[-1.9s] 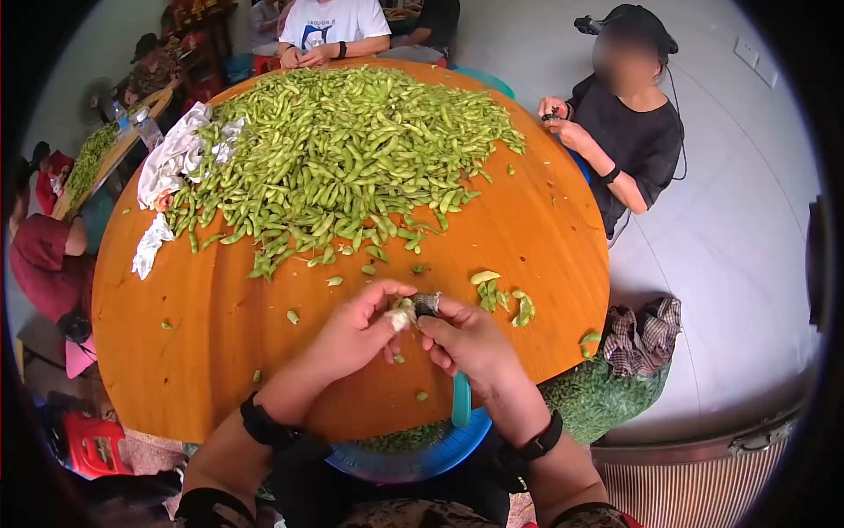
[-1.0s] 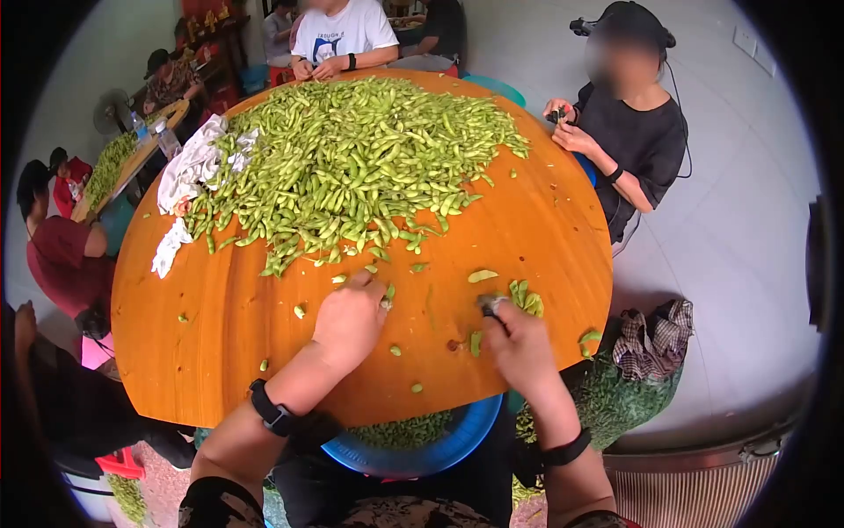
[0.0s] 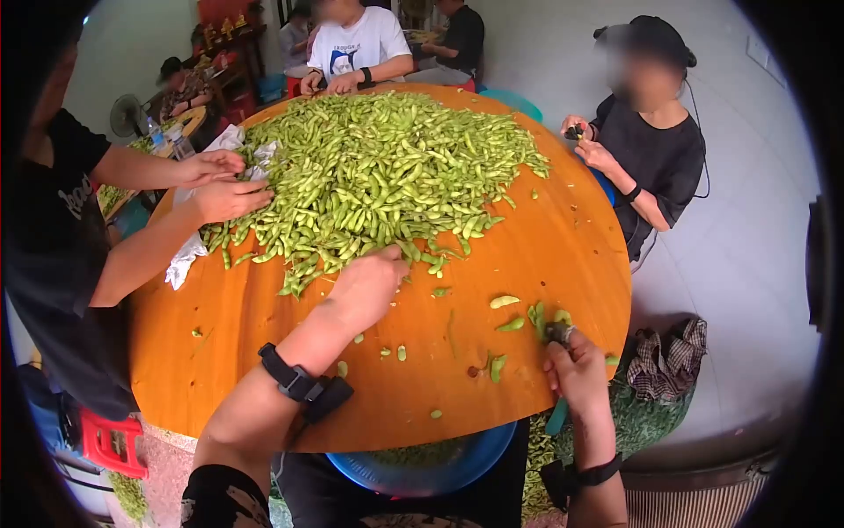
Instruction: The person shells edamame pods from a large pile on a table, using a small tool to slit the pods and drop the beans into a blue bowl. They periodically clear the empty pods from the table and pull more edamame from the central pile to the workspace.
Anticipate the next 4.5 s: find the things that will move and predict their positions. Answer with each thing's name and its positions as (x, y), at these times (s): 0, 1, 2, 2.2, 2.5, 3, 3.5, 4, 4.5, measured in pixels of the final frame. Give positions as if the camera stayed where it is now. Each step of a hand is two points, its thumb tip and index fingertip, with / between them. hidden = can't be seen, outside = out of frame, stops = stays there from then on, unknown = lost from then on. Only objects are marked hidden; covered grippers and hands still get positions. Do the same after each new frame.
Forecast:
small pod-slitting tool with teal handle: (561, 370) (471, 382) (481, 374) (537, 357) (534, 360) (477, 378) (464, 385) (461, 395) (457, 400)
green edamame pod: hidden (440, 325) (444, 346) (528, 337) hidden hidden hidden hidden hidden
green edamame pod: hidden hidden hidden hidden hidden (427, 314) (431, 328) (429, 336) (430, 344)
left hand: (388, 279)/(401, 274) (431, 332)/(439, 318) (429, 355)/(439, 338) (412, 364)/(415, 358) (379, 275)/(369, 272) (413, 322)/(428, 307) (417, 333)/(429, 320) (416, 348)/(426, 327) (417, 366)/(426, 341)
right hand: (553, 347)/(546, 339) (454, 343)/(446, 339) (457, 368)/(450, 359) (530, 353)/(532, 350) (526, 357)/(530, 353) (454, 340)/(441, 334) (444, 347)/(435, 342) (440, 357)/(434, 350) (434, 366)/(431, 360)

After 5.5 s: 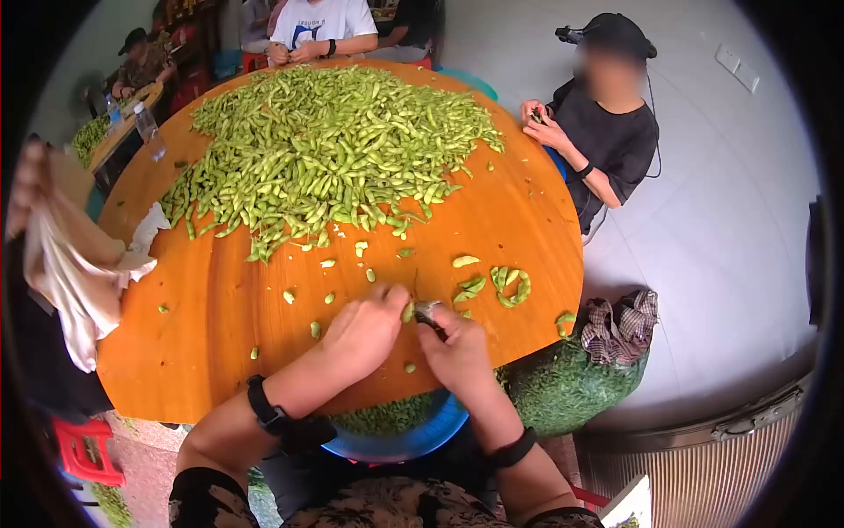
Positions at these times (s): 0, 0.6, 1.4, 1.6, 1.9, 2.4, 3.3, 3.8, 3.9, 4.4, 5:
small pod-slitting tool with teal handle: (438, 331) (519, 317) (493, 294) (454, 301) (455, 319) (454, 337) (442, 349) (513, 296) (513, 292) (476, 319) (460, 338)
green edamame pod: hidden hidden (414, 237) (421, 276) (417, 294) (412, 291) (409, 299) (495, 286) hidden hidden hidden
green edamame pod: hidden hidden hidden (401, 225) (401, 225) (401, 225) (401, 225) (401, 225) (401, 225) (422, 258) (410, 290)
left hand: (388, 321)/(392, 309) (418, 292)/(426, 280) (404, 254)/(405, 245) (419, 284)/(421, 274) (413, 297)/(416, 285) (405, 297)/(416, 282) (395, 303)/(403, 294) (392, 300)/(402, 292) (389, 265)/(398, 255) (412, 263)/(419, 256) (408, 302)/(427, 280)
right hand: (424, 324)/(419, 315) (511, 315)/(515, 312) (477, 289)/(483, 287) (442, 295)/(448, 295) (433, 313)/(427, 316) (429, 311)/(421, 313) (419, 312)/(410, 308) (505, 297)/(502, 289) (509, 295)/(506, 289) (456, 283)/(443, 278) (442, 295)/(434, 295)

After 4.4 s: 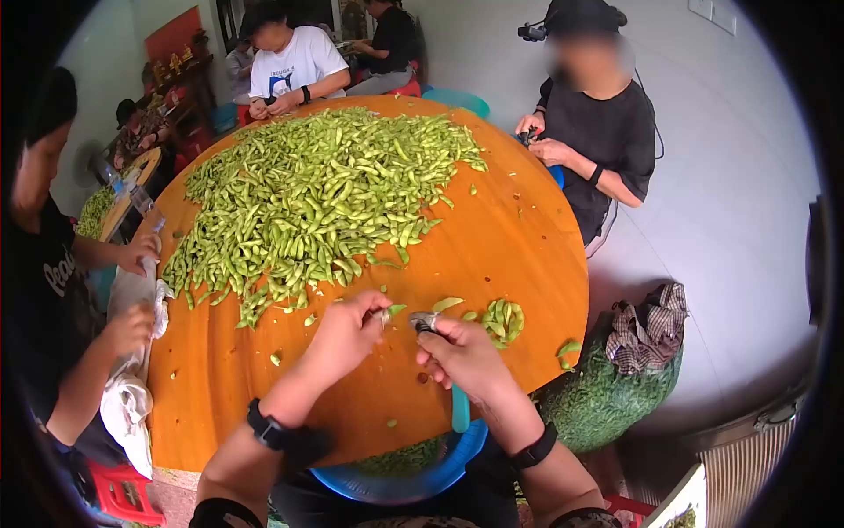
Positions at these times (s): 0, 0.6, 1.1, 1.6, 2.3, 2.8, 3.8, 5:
small pod-slitting tool with teal handle: (451, 371) (430, 395) (429, 383) (415, 387) (419, 384) (415, 386) (417, 382) (416, 379)
green edamame pod: (393, 310) (377, 348) (362, 334) (370, 343) (371, 336) (373, 341) (373, 334) (369, 328)
left hand: (380, 318)/(387, 310) (375, 361)/(388, 339) (365, 350)/(373, 326) (364, 355)/(374, 324) (364, 350)/(374, 305) (362, 355)/(376, 311) (368, 349)/(384, 319) (363, 338)/(381, 322)
right hand: (423, 336)/(412, 331) (406, 352)/(400, 352) (404, 356)/(397, 349) (382, 360)/(375, 357) (386, 347)/(381, 347) (384, 347)/(379, 350) (387, 341)/(383, 347) (383, 342)/(377, 341)

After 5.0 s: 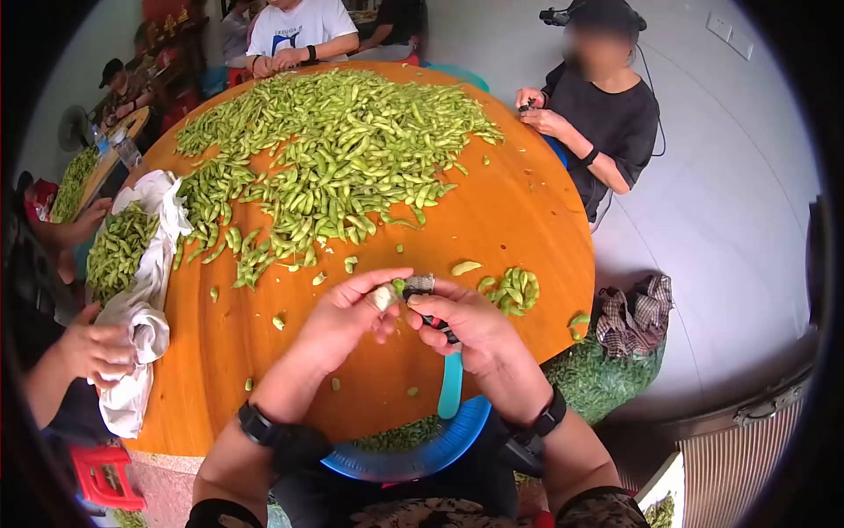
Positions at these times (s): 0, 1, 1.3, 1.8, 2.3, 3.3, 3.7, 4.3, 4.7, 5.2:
small pod-slitting tool with teal handle: (450, 342) (449, 351) (442, 360) (440, 359) (457, 352) (480, 298) (516, 295) (499, 309) (461, 332) (448, 346)
green edamame pod: (398, 285) (403, 291) (405, 289) (403, 287) (407, 283) (455, 278) (489, 270) stops
green edamame pod: hidden hidden hidden hidden hidden hidden hidden hidden (406, 282) (403, 299)
left hand: (392, 297)/(410, 279) (389, 314)/(403, 269) (384, 318)/(398, 271) (386, 313)/(398, 277) (387, 301)/(401, 280) (365, 295)/(373, 275) (350, 273)/(357, 265) (350, 223)/(361, 211) (392, 305)/(409, 266) (390, 309)/(406, 283)
right hand: (415, 301)/(407, 300) (420, 305)/(409, 305) (408, 319)/(399, 320) (409, 312)/(402, 318) (422, 306)/(414, 306) (465, 300)/(461, 293) (510, 293)/(511, 289) (491, 309)/(493, 303) (424, 305)/(417, 311) (416, 310)/(404, 305)

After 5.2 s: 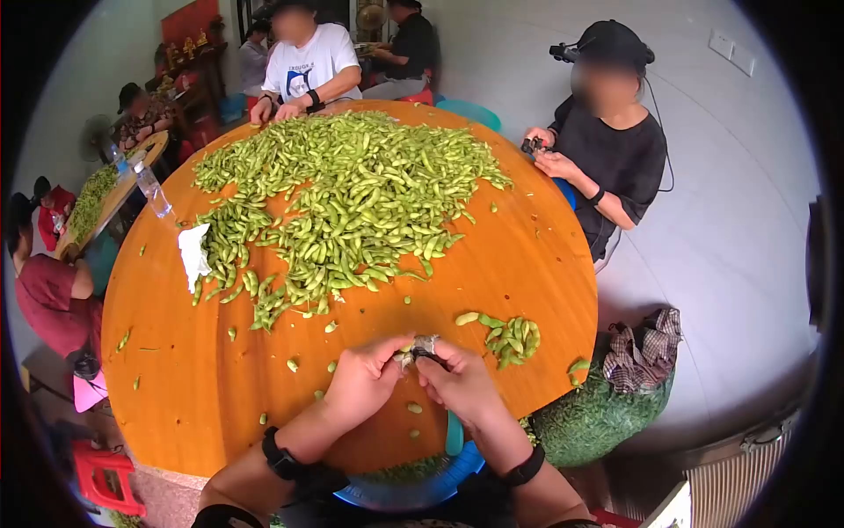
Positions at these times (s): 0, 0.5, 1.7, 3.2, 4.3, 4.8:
small pod-slitting tool with teal handle: (447, 395) (446, 397) (448, 405) (456, 411) (518, 359) (489, 359)
left hand: (395, 359)/(410, 337) (390, 342)/(405, 326) (388, 348)/(403, 347) (406, 371)/(415, 356) (344, 295)/(356, 283) (383, 301)/(391, 296)
right hand: (419, 362)/(408, 357) (421, 361)/(413, 358) (420, 372)/(414, 369) (429, 383)/(421, 378) (513, 355)/(514, 349) (477, 361)/(470, 353)

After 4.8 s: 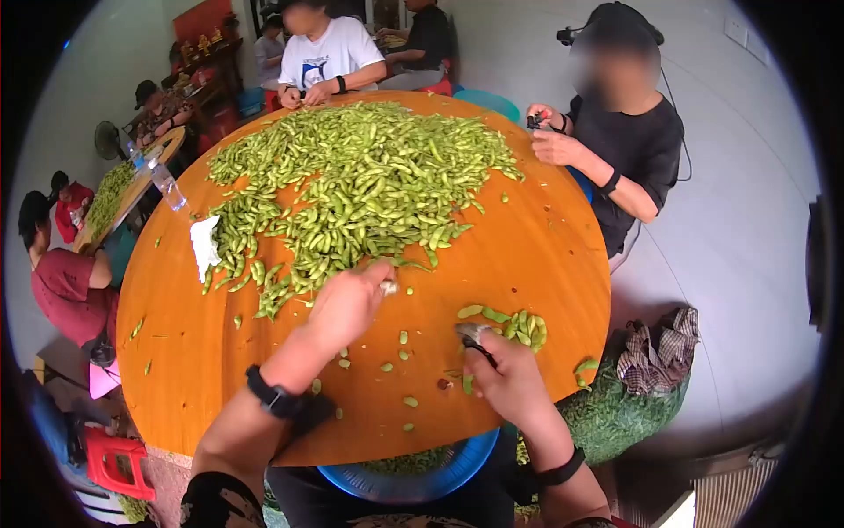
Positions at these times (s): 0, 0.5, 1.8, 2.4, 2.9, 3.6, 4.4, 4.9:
small pod-slitting tool with teal handle: (485, 355) (455, 397) (442, 404) (453, 414) (448, 409) (519, 368) (460, 404) (451, 406)
green edamame pod: hidden (414, 344) (403, 354) (421, 370) (418, 368) hidden hidden hidden
green edamame pod: hidden (378, 266) (378, 266) (378, 266) (378, 266) (397, 302) (421, 348) (424, 351)
left hand: (381, 292)/(390, 286) (405, 350)/(419, 334) (406, 358)/(411, 341) (408, 382)/(431, 342) (408, 373)/(426, 356) (374, 278)/(383, 267) (407, 368)/(430, 344) (399, 362)/(420, 341)
right hand: (472, 356)/(466, 347) (430, 368)/(420, 365) (419, 372)/(411, 365) (430, 387)/(423, 381) (425, 387)/(420, 383) (513, 366)/(517, 363) (433, 376)/(427, 380) (430, 366)/(424, 365)

